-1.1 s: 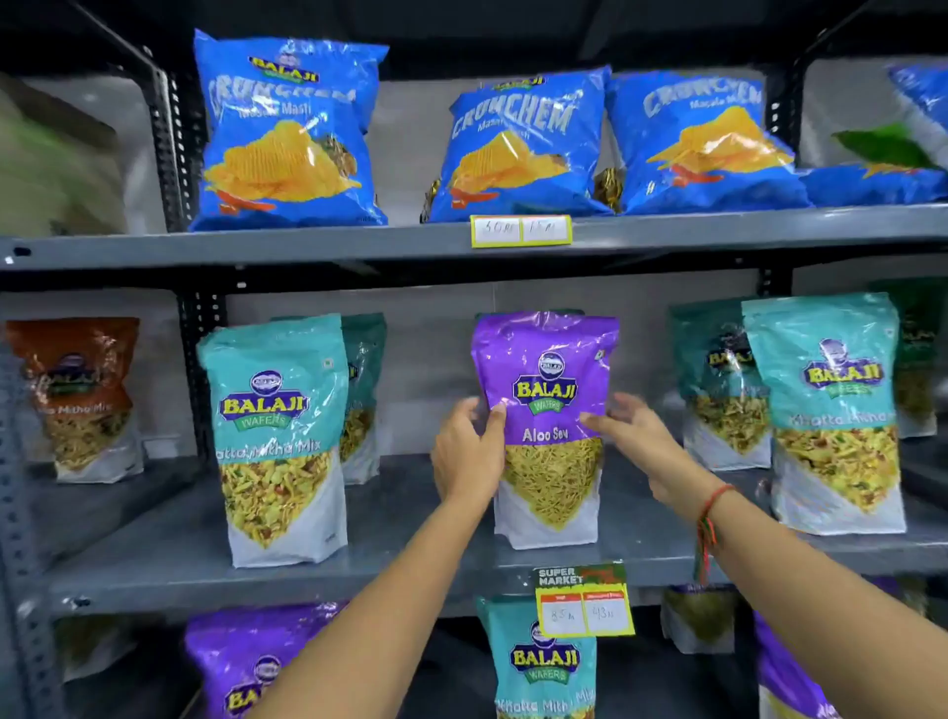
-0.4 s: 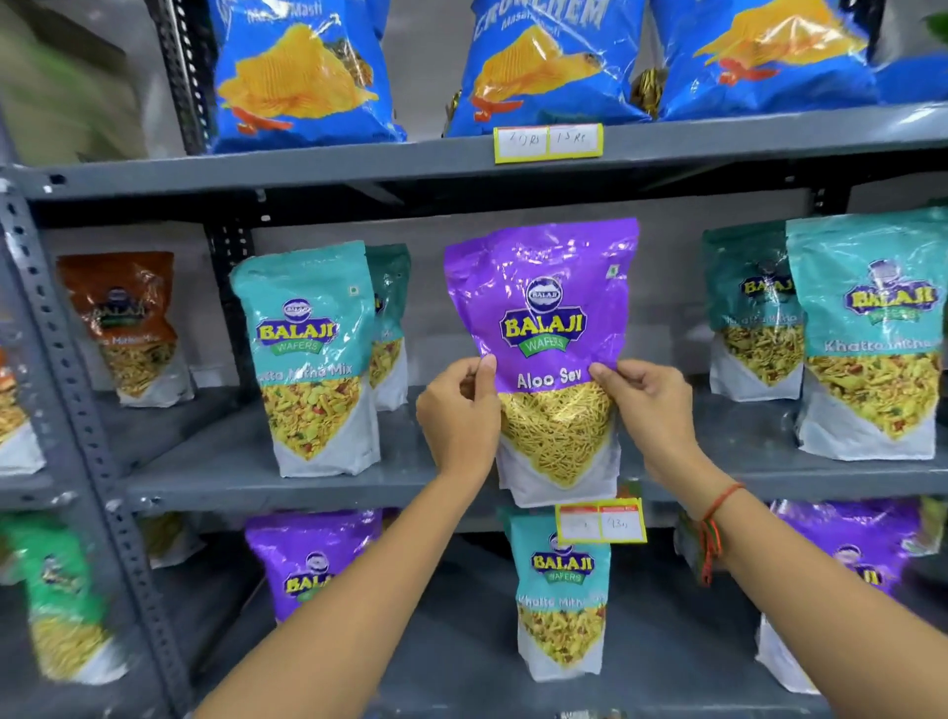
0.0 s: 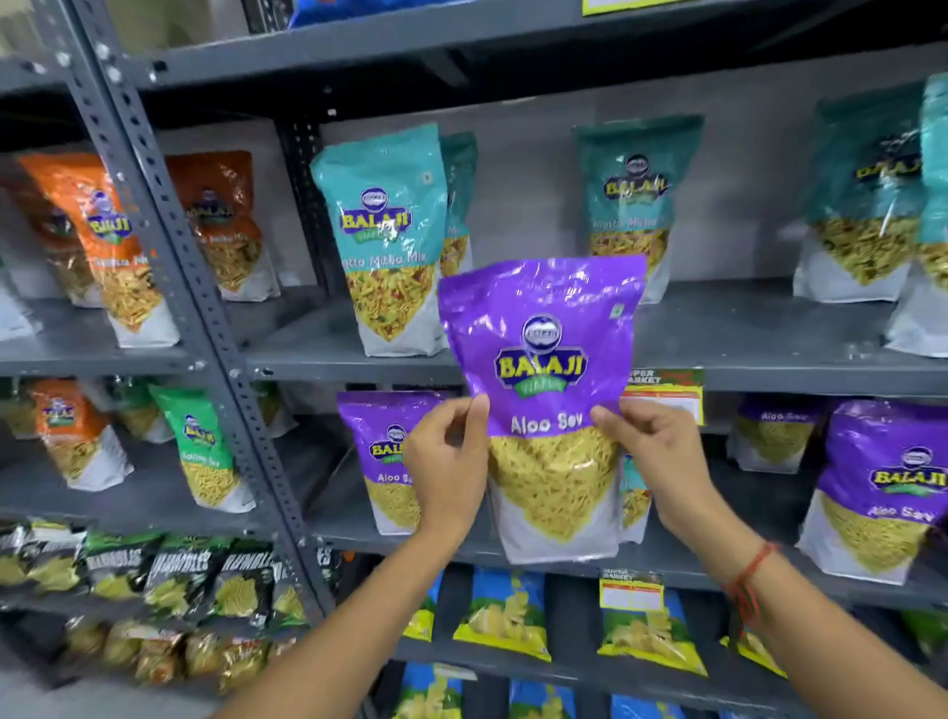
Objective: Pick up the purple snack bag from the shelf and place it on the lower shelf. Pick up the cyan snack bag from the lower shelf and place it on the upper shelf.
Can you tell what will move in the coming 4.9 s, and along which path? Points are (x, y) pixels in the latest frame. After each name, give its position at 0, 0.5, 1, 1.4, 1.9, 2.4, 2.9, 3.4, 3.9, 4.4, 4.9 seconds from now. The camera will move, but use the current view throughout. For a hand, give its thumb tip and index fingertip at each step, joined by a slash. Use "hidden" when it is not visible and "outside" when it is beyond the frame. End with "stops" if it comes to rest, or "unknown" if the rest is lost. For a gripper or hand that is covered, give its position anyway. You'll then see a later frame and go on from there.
purple Aloo Sev snack bag: (548, 408) (501, 477) (501, 476) stops
cyan Khatta Mitha Mix snack bag: (635, 497) (635, 497) (635, 497) (635, 497) (616, 470) (631, 529) (654, 306) (620, 246) (617, 249) (643, 244) (650, 239)
left hand: (479, 398)/(487, 415) (459, 476)/(458, 495) (464, 470)/(463, 475) (575, 462)/(571, 458) (581, 459)/(578, 478) (590, 514)/(579, 543) (591, 285)/(567, 334) (576, 219)/(577, 249) (608, 341)/(568, 296) (633, 341)/(596, 299) (635, 337)/(591, 284)
right hand: (593, 414)/(587, 416) (532, 483)/(533, 490) (531, 486)/(535, 493) (629, 471)/(632, 473) (652, 470)/(647, 477) (681, 521)/(686, 546) (730, 288)/(721, 297) (684, 224)/(676, 242) (636, 337)/(648, 291) (649, 343)/(664, 286) (662, 335)/(692, 282)

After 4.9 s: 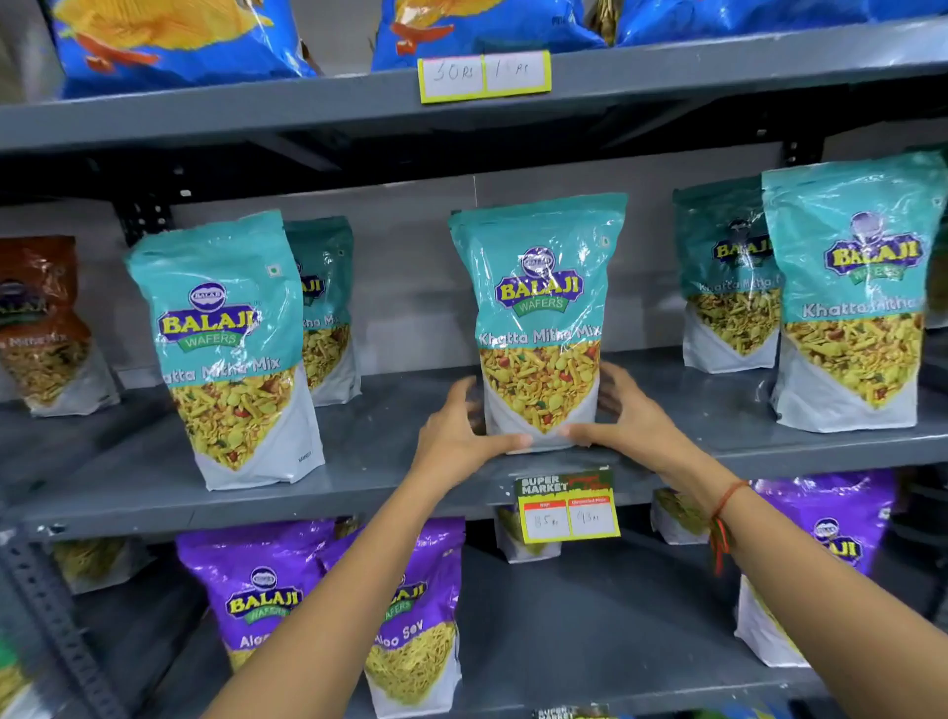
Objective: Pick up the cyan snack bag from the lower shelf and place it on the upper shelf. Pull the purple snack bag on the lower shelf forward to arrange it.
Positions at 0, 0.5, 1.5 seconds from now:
purple Aloo Sev snack bag: (412, 615) (412, 615) (503, 594)
left hand: (532, 441)/(481, 378) (350, 617)/(332, 596) (503, 659)/(473, 637)
right hand: (561, 436)/(586, 369) (560, 581)/(567, 583) (528, 671)/(538, 622)

